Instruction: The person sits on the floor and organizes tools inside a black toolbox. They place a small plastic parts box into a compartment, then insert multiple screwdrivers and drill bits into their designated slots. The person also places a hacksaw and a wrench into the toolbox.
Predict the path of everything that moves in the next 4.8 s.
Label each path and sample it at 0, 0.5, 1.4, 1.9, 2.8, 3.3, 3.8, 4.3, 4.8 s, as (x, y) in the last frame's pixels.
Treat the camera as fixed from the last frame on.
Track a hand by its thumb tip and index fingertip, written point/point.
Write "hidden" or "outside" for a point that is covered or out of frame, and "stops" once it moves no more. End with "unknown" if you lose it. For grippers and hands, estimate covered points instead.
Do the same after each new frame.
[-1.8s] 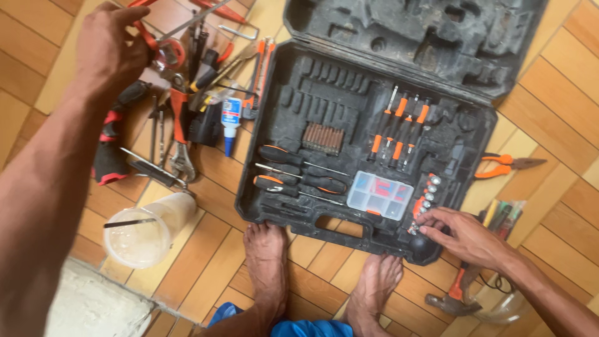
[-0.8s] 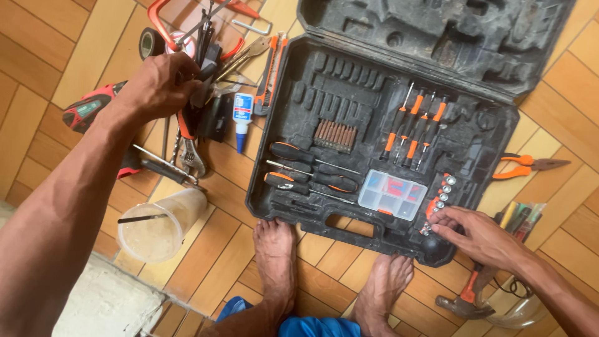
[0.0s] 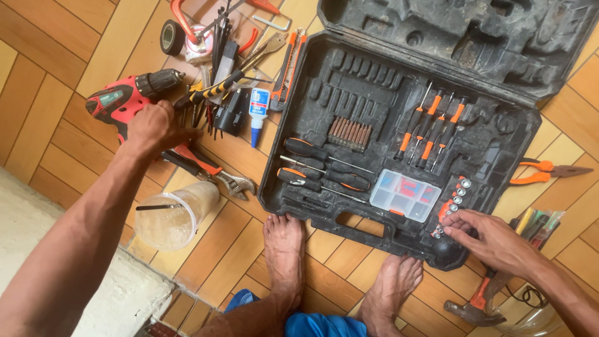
silver twist drill bit: hidden hidden hidden (347, 112) (371, 93) (366, 88) (361, 94) (342, 94) (339, 87)
orange-handled adjustable wrench: (208, 168) (244, 157) stops
left hand: (194, 136)/(167, 120) (193, 129)/(170, 124) (178, 132)/(177, 134) (326, 138)/(317, 132) (324, 112)/(344, 97) (328, 130)/(354, 115) (317, 119)/(340, 106) (291, 105)/(311, 87) (304, 122)/(330, 108)
right hand: (445, 231)/(445, 227) (444, 231)/(444, 226) (448, 234)/(449, 226) (415, 172)/(407, 143) (367, 88)/(370, 90) (364, 93)/(374, 89) (360, 94)/(368, 97) (344, 93)/(351, 101) (343, 88)/(348, 89)

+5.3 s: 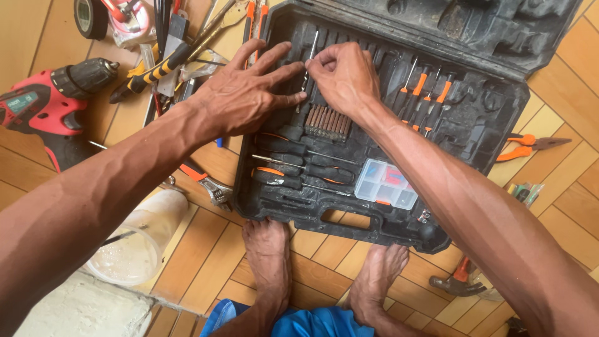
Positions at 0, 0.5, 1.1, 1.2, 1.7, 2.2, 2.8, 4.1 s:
gold spade drill bit: (218, 30) (218, 30) (218, 30) (218, 30) hidden hidden hidden (294, 75)
left hand: (261, 111)/(302, 98) (269, 106)/(306, 92) (282, 82)/(313, 64) (281, 84)/(312, 66) (257, 47)/(275, 34) (190, 47)/(187, 34) (193, 32)/(183, 34) (273, 67)/(269, 65)
right hand: (311, 63)/(317, 65) (313, 59)/(318, 63) (319, 62)/(317, 70) (319, 60)/(318, 68) (325, 67)/(326, 70) (343, 93)/(338, 87) (351, 105)/(344, 99) (280, 100)/(285, 100)

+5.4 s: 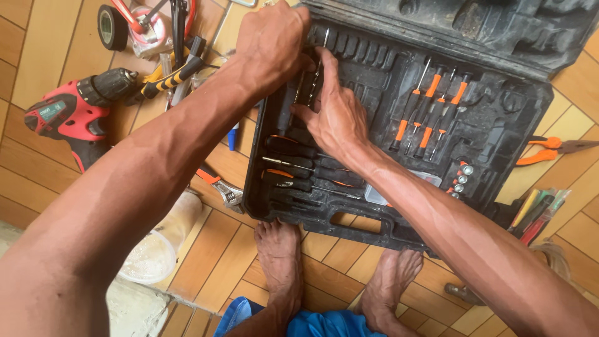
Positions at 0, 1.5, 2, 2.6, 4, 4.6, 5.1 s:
gold spade drill bit: (299, 89) (299, 87) (301, 82) (310, 88) (294, 116) (288, 114) (291, 108)
brown spade drill bit: hidden (314, 41) (316, 30) (324, 44) (280, 145) (279, 136) (277, 133)
left hand: (308, 61)/(295, 37) (307, 56)/(294, 59) (313, 51)/(293, 61) (308, 58)/(301, 49) (289, 151)/(281, 142) (278, 144)/(274, 143) (278, 142)/(273, 138)
right hand: (297, 111)/(327, 49) (294, 112)/(340, 40) (294, 108)/(316, 91) (299, 110)/(315, 79) (295, 114)/(309, 97) (296, 132)/(300, 123) (301, 128)/(299, 125)

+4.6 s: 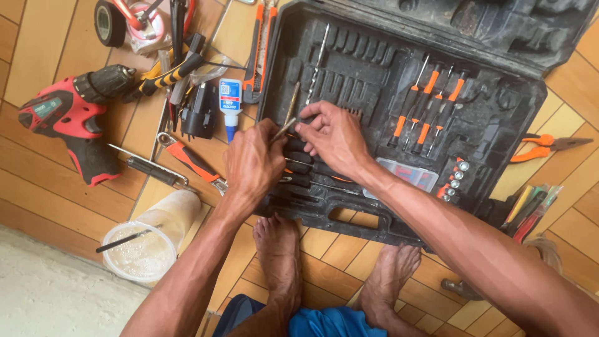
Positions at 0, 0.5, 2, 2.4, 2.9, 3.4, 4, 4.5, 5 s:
gold spade drill bit: (291, 108) (294, 100) (289, 69) (291, 50) (295, 54) (297, 50) (293, 55) stops
brown spade drill bit: (283, 130) (281, 126) (290, 91) (298, 75) hidden hidden (302, 60) (313, 48) (311, 49)
left hand: (282, 138)/(277, 137) (282, 135)/(277, 131) (276, 109)/(271, 110) (278, 91)/(279, 87) (280, 101)/(277, 83) (278, 105)/(281, 79) (295, 82)/(295, 71) (299, 93)/(305, 71) (296, 110)/(298, 80)
right hand: (299, 126)/(303, 118) (304, 122)/(301, 120) (302, 133)/(301, 122) (302, 134)/(301, 121) (316, 108)/(306, 90) (315, 79)/(295, 53) (338, 47)/(322, 29) (352, 75)/(333, 59) (338, 85)/(310, 58)

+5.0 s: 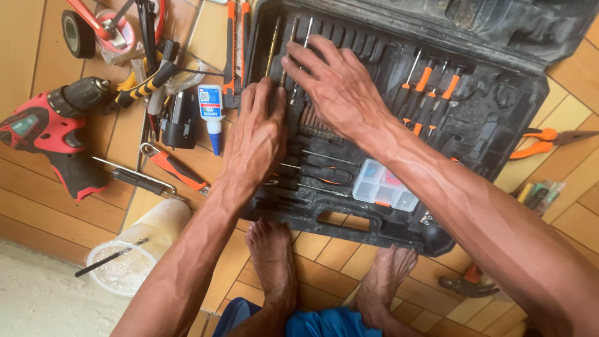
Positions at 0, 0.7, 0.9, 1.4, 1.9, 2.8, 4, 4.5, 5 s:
brown spade drill bit: (288, 54) (289, 60) (287, 76) stops
bunch of black hex keys: (139, 182) (139, 182) (139, 182) (139, 182) (139, 182) (150, 171) (344, 208) (345, 202) (351, 202)
yellow and black pliers: (146, 86) (146, 86) (146, 86) (146, 86) (106, 59) (113, 47) (113, 47) (106, 0) (104, 14)
left hand: (276, 118)/(277, 87) (276, 133)/(285, 98) (244, 125)/(243, 98) (170, 116)/(166, 111) (127, 88)/(115, 75) (126, 170)/(133, 162) (315, 187)/(320, 163) (152, 62)/(122, 31) (102, 53)/(79, 33)
right hand: (321, 89)/(289, 62) (331, 106)/(297, 70) (372, 144)/(348, 114) (392, 249)/(371, 233) (389, 248)/(371, 234) (390, 244)/(378, 231) (356, 214)/(352, 194) (358, 216)/(354, 196) (360, 216)/(356, 195)

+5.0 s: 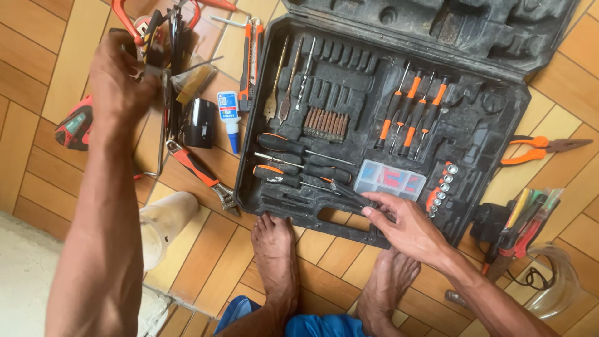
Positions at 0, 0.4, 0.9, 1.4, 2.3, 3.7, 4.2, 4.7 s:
bunch of black hex keys: (357, 198) (357, 199) (363, 198) (368, 198) (373, 198) (374, 196) (372, 194) (385, 168)
black power adapter: (199, 123) (199, 123) (223, 137) stops
left hand: (149, 68)/(134, 53) (195, 119)/(183, 108) (199, 119)/(180, 116) (197, 119)/(187, 118) (343, 73)/(330, 61) (327, 89)/(351, 76) (331, 98)/(345, 85) (357, 168)/(344, 121)
right hand: (366, 213)/(363, 195) (368, 215)/(365, 197) (370, 214)/(367, 195) (372, 214)/(370, 195) (378, 213)/(374, 196) (379, 213)/(373, 198) (376, 209)/(372, 192) (373, 176)/(375, 156)

